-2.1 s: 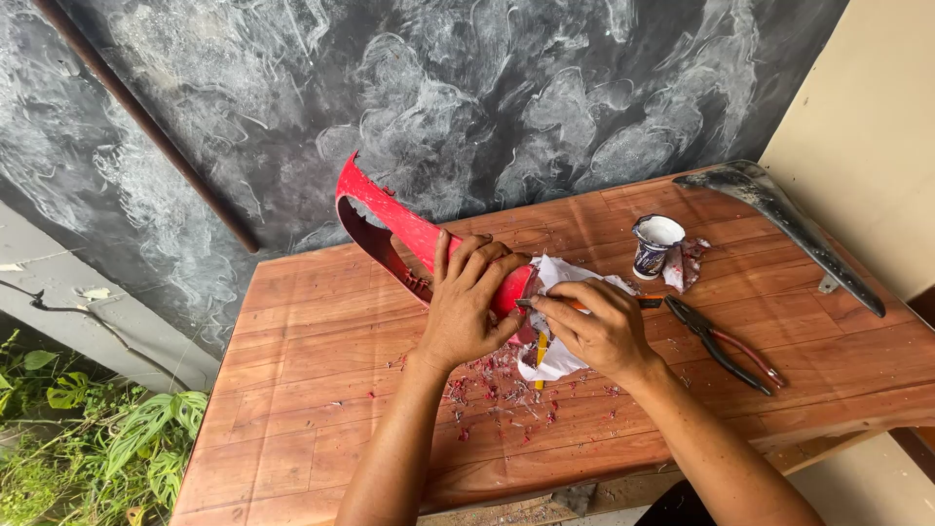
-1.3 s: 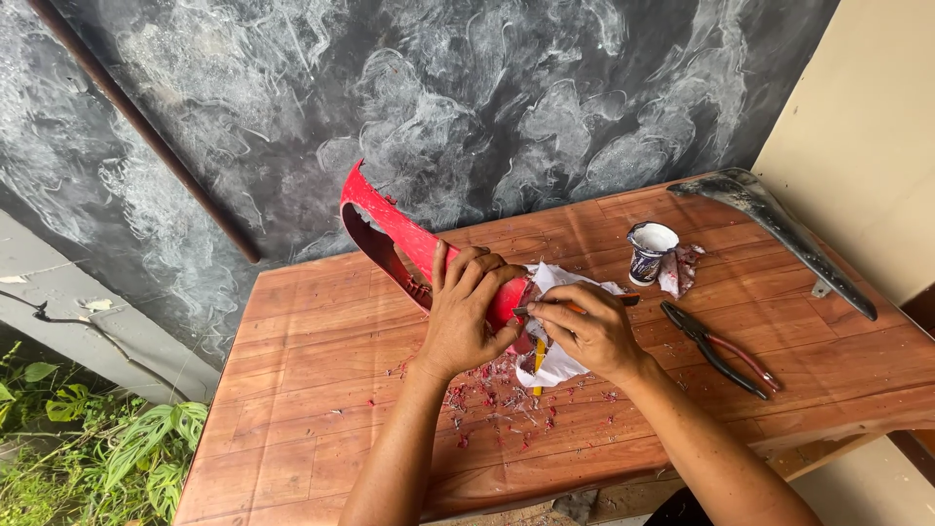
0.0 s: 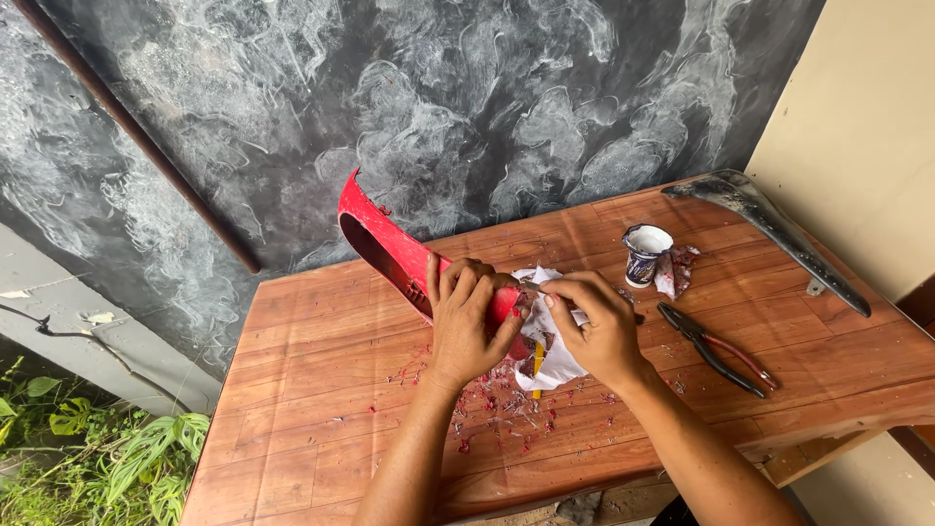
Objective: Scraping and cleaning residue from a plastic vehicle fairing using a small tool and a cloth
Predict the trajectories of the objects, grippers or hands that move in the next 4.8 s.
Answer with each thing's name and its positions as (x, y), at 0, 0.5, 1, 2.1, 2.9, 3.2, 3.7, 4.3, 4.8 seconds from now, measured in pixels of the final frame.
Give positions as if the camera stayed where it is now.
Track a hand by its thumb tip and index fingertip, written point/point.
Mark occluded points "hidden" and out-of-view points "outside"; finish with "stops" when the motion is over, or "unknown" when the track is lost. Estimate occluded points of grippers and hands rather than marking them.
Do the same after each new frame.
red plastic fairing: (416, 264) (421, 264) (421, 263) (420, 264) (425, 264) (450, 265) (470, 272) (455, 281) (454, 280)
orange utility knife: (579, 301) (564, 309) (558, 314) (561, 316) (561, 312) (553, 316) (563, 313) (526, 335) (553, 344)
left hand: (523, 311)/(513, 285) (508, 331)/(513, 286) (513, 324)/(513, 291) (515, 323)/(513, 288) (503, 294)/(514, 268) (459, 289)/(479, 271) (472, 324)/(467, 299) (461, 326)/(454, 303) (473, 344)/(454, 310)
right hand: (553, 295)/(542, 288) (530, 323)/(518, 322) (530, 321)/(517, 317) (532, 318)/(519, 315) (540, 300)/(536, 281) (523, 297)/(512, 288) (549, 270)/(552, 275) (511, 342)/(496, 340) (530, 288)/(526, 292)

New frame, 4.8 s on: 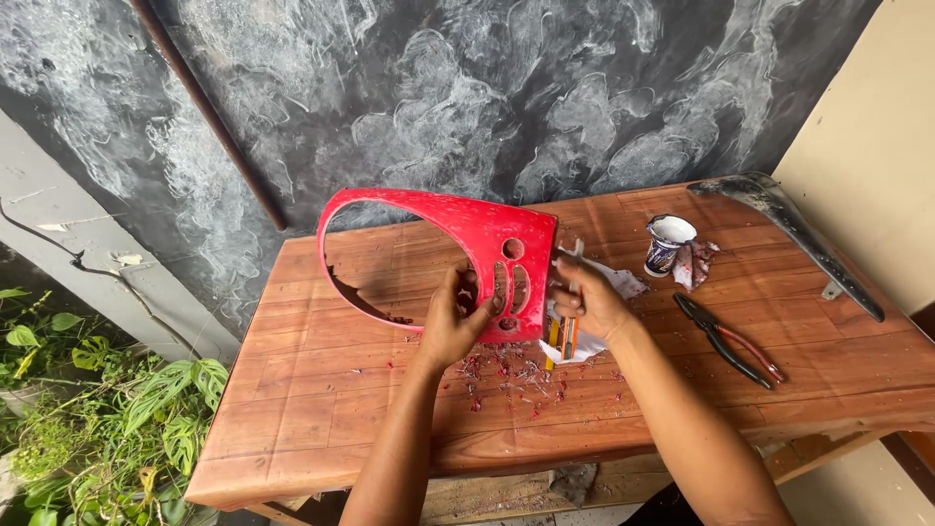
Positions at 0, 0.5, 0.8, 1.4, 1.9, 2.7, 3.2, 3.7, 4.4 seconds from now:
red plastic fairing: (482, 241) (476, 246) (477, 245) (443, 299) (435, 303) stops
orange utility knife: (571, 310) (573, 311) (587, 301) (585, 305) (574, 287) (565, 282) (568, 278) (556, 289) (554, 288)
left hand: (494, 303)/(479, 270) (504, 287)/(480, 264) (503, 276)/(476, 254) (494, 304)/(486, 284) (494, 299)/(486, 287) (490, 301)/(486, 288) stops
right hand: (555, 254)/(550, 259) (546, 274)/(549, 290) (568, 257)/(564, 243) (544, 313)/(526, 299) (528, 311)/(528, 314) (530, 311)/(534, 311) (522, 308)/(524, 309) (521, 317)/(519, 318) (523, 317)/(520, 317)

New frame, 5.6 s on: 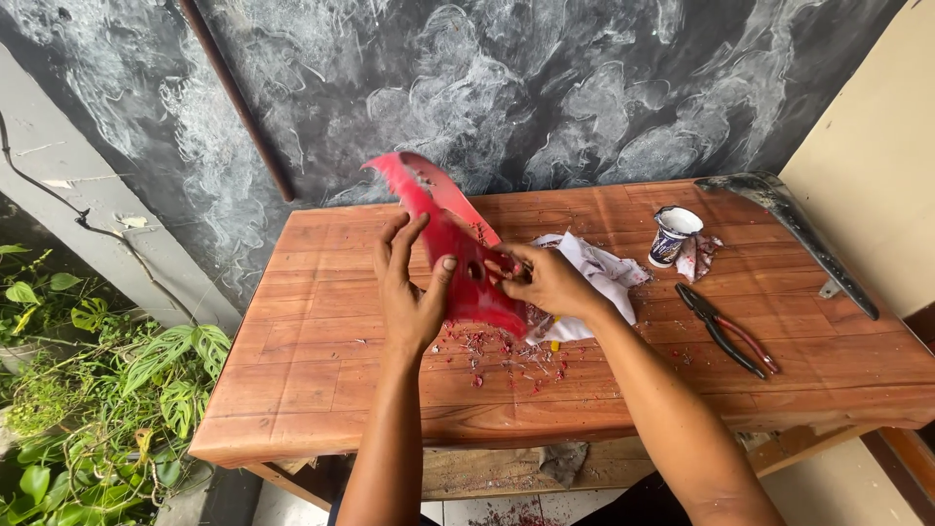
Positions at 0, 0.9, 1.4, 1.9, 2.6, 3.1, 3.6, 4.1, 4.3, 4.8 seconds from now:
red plastic fairing: (456, 253) (454, 235) (448, 234) (449, 233) (455, 227) stops
orange utility knife: hidden hidden (548, 297) (555, 295) (561, 301) (560, 304) (561, 306) (559, 315) (553, 325) (543, 312)
left hand: (455, 258)/(430, 216) (461, 264)/(465, 259) (461, 272)/(461, 267) (464, 288)/(466, 273) (474, 289)/(477, 277) (473, 284)/(475, 273) (478, 282)/(481, 273) (471, 287)/(474, 276) (469, 287)/(472, 277) (468, 294)/(473, 285)
right hand: (504, 292)/(495, 252) (495, 291)/(499, 251) (516, 272)/(509, 281) (513, 289)/(501, 281) (509, 298)/(505, 292) (509, 297)/(506, 290) (509, 299)/(507, 294) (507, 306)/(503, 302) (504, 309)/(497, 303) (516, 306)/(507, 303)

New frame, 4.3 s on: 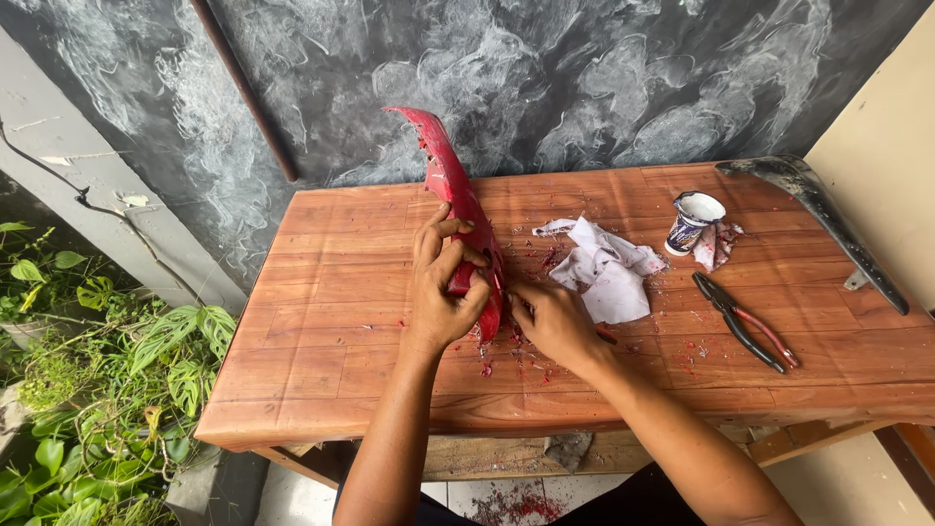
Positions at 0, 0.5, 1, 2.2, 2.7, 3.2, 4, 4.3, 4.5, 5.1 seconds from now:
red plastic fairing: (470, 218) (467, 218) (469, 222) (467, 222) (471, 220) (472, 221) (453, 228) (448, 225) (450, 247) (472, 275)
orange utility knife: (564, 317) (554, 303) (565, 289) (565, 301) (550, 300) (551, 302) (544, 300) (552, 289) (558, 282) (574, 260)
left hand: (478, 279)/(482, 268) (477, 285)/(483, 276) (471, 289)/(474, 282) (472, 290)/(475, 282) (474, 290)/(477, 283) (475, 291)/(479, 284) (463, 286)/(465, 282) (460, 288)/(464, 282) (461, 297)/(447, 247) (489, 348)/(475, 267)
right hand: (514, 299)/(506, 293) (526, 297)/(517, 293) (517, 281)/(511, 275) (515, 293)/(511, 283) (514, 298)/(507, 295) (518, 298)/(517, 290) (499, 281)/(495, 263) (491, 279)/(479, 253) (504, 269)/(488, 248) (526, 271)/(507, 262)

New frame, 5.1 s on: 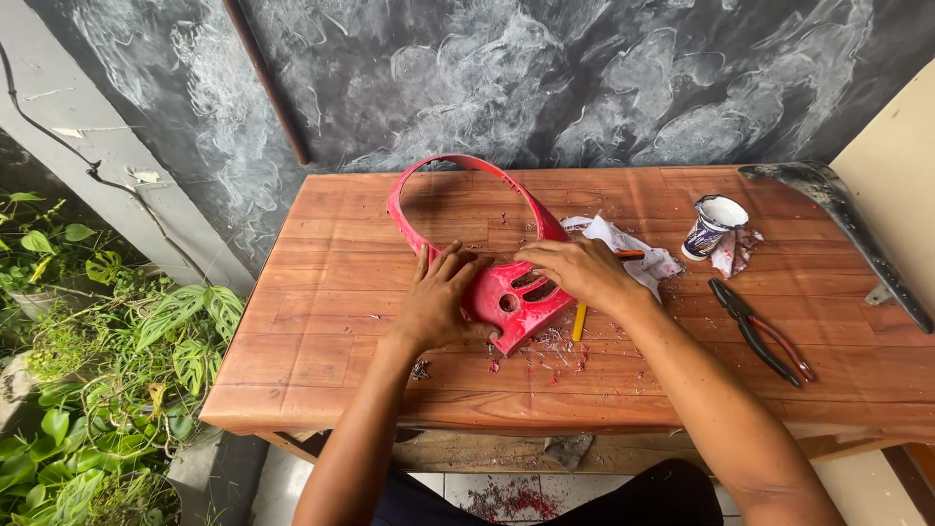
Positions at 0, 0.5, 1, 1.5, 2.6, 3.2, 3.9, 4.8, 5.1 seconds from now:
orange utility knife: (592, 257) (605, 257) (605, 287) (605, 299) (593, 313) (591, 313) (589, 318) (585, 311) (585, 311)
left hand: (500, 342)/(490, 259) (511, 324)/(490, 258) (528, 321)/(521, 251) (512, 327)/(505, 246) (514, 338)/(503, 244) (516, 340)/(502, 246) (514, 332)/(502, 245) (519, 321)/(502, 246) (520, 316)/(504, 247)
right hand: (542, 266)/(523, 256) (578, 241)/(561, 221) (570, 277)/(555, 241) (566, 313)/(539, 305) (552, 316)/(524, 301) (552, 317)/(524, 306) (551, 321)/(522, 305) (548, 311)/(526, 302) (544, 314)/(521, 304)

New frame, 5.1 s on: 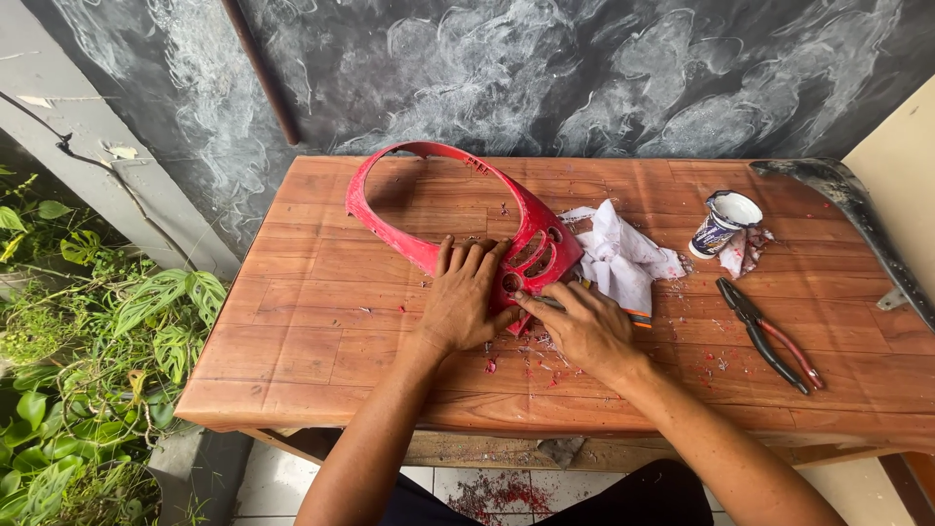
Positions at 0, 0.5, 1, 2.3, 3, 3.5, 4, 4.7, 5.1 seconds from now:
left hand: (520, 314)/(505, 242) (514, 319)/(499, 243) (508, 324)/(498, 248) (497, 327)/(494, 239) (487, 324)/(495, 243) (483, 320)/(493, 244) (484, 324)/(492, 244) (495, 333)/(507, 248) (522, 331)/(529, 256)
right hand: (545, 313)/(521, 301) (547, 316)/(522, 302) (538, 311)/(519, 302) (539, 312)/(516, 299) (537, 314)/(513, 298) (539, 323)/(513, 308) (555, 332)/(530, 320) (560, 308)/(545, 297) (572, 296)/(565, 288)

